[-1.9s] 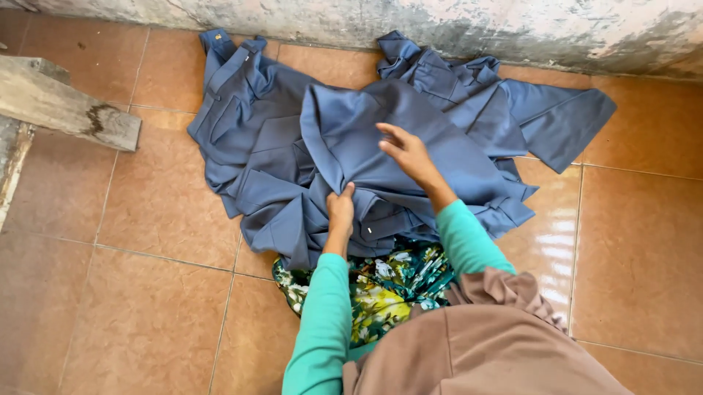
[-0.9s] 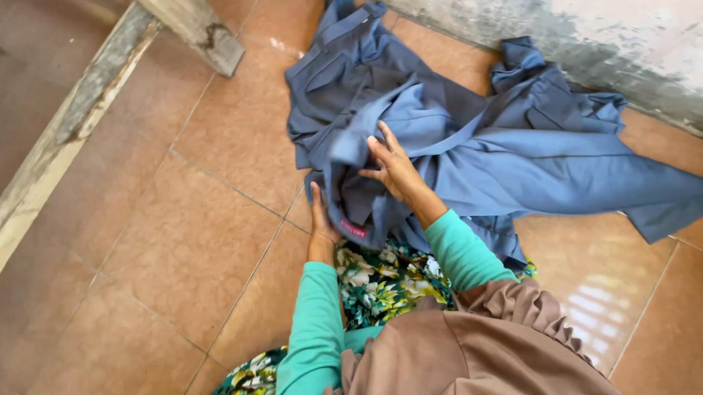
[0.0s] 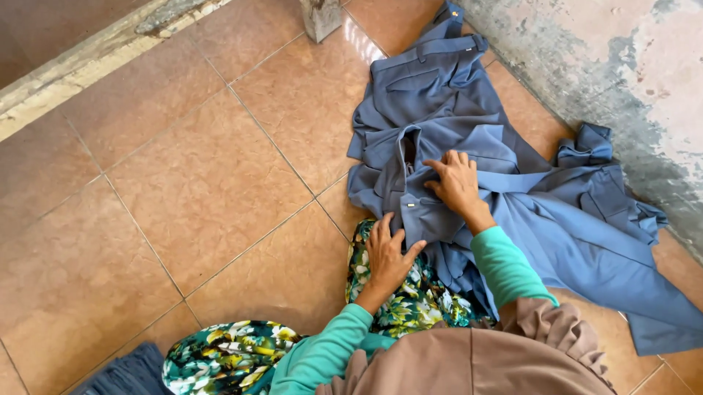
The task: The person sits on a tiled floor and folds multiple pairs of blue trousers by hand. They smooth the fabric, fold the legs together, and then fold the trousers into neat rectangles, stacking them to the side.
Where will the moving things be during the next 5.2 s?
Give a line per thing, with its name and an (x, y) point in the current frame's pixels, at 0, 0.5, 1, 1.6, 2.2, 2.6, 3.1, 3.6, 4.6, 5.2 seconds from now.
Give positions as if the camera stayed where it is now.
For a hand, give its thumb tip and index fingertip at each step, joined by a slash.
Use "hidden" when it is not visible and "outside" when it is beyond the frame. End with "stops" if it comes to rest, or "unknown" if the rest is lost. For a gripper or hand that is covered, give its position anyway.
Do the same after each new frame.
blue trousers: (511, 214) (485, 200) (464, 203) (462, 206) (449, 202) (366, 190) (267, 221) (256, 223) (173, 260) (190, 258)
left hand: (424, 243)/(403, 237) (336, 195)/(336, 195) (315, 225)/(311, 222) (320, 192)/(295, 184) (285, 182)/(260, 172) (189, 232)/(163, 243) (129, 305)/(159, 307) (182, 272)/(206, 273) (90, 323)/(126, 331) (190, 296)/(177, 314)
right hand: (428, 186)/(428, 165) (420, 142)/(428, 134) (357, 240)/(352, 240) (472, 201)/(460, 197) (411, 238)/(416, 246) (320, 229)/(319, 231) (218, 269)/(225, 274) (238, 268)/(241, 270) (300, 253)/(287, 239) (282, 167)/(294, 163)

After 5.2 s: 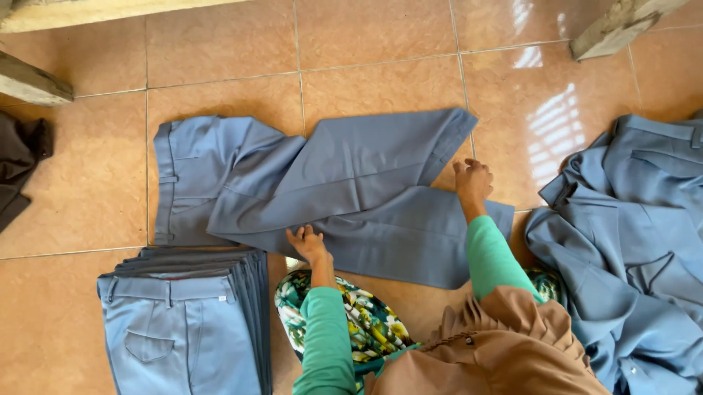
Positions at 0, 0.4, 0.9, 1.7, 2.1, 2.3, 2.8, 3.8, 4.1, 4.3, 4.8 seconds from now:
blue trousers: (324, 192) (322, 188) (325, 201) (330, 206) (331, 212) (331, 209) (333, 206) (329, 209) (335, 209) (365, 205) (398, 216)
left hand: (308, 227)/(286, 233) (296, 211)/(297, 218) (264, 219)/(267, 224) (319, 223)/(312, 224) (337, 248)/(320, 253) (333, 250)/(316, 257) (308, 210)/(320, 216) (310, 237)/(283, 252) (358, 245)/(352, 231) (371, 250)/(371, 235) (436, 278)/(439, 246)
right hand: (455, 160)/(466, 162) (434, 159)/(441, 152) (502, 212)/(518, 184) (491, 239)/(501, 238) (498, 247)/(504, 246) (504, 235)/(502, 238) (493, 235)/(506, 234) (493, 235)/(517, 233) (493, 230)/(506, 222) (544, 226)/(555, 222) (609, 225)/(615, 207)

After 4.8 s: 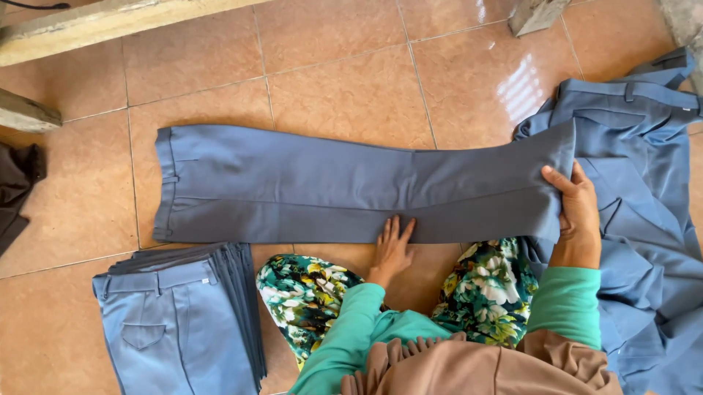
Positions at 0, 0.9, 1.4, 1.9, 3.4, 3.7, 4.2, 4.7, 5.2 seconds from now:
blue trousers: (368, 192) (330, 191) (341, 191) (401, 181) (367, 206) (336, 214) (402, 188) (397, 197) (389, 208)
left hand: (414, 249)/(413, 220) (334, 213)/(327, 203) (344, 229)/(341, 208) (418, 205)/(420, 204) (341, 243)/(342, 235) (340, 219)/(328, 209) (388, 244)/(393, 273) (388, 238)/(370, 238) (356, 244)/(351, 232)
right hand: (544, 169)/(551, 155) (446, 211)/(461, 201) (451, 197)/(461, 180) (432, 168)/(446, 138) (424, 255)/(410, 223) (383, 257)/(381, 248) (411, 231)/(404, 235) (435, 205)/(433, 212) (452, 172)/(464, 175)

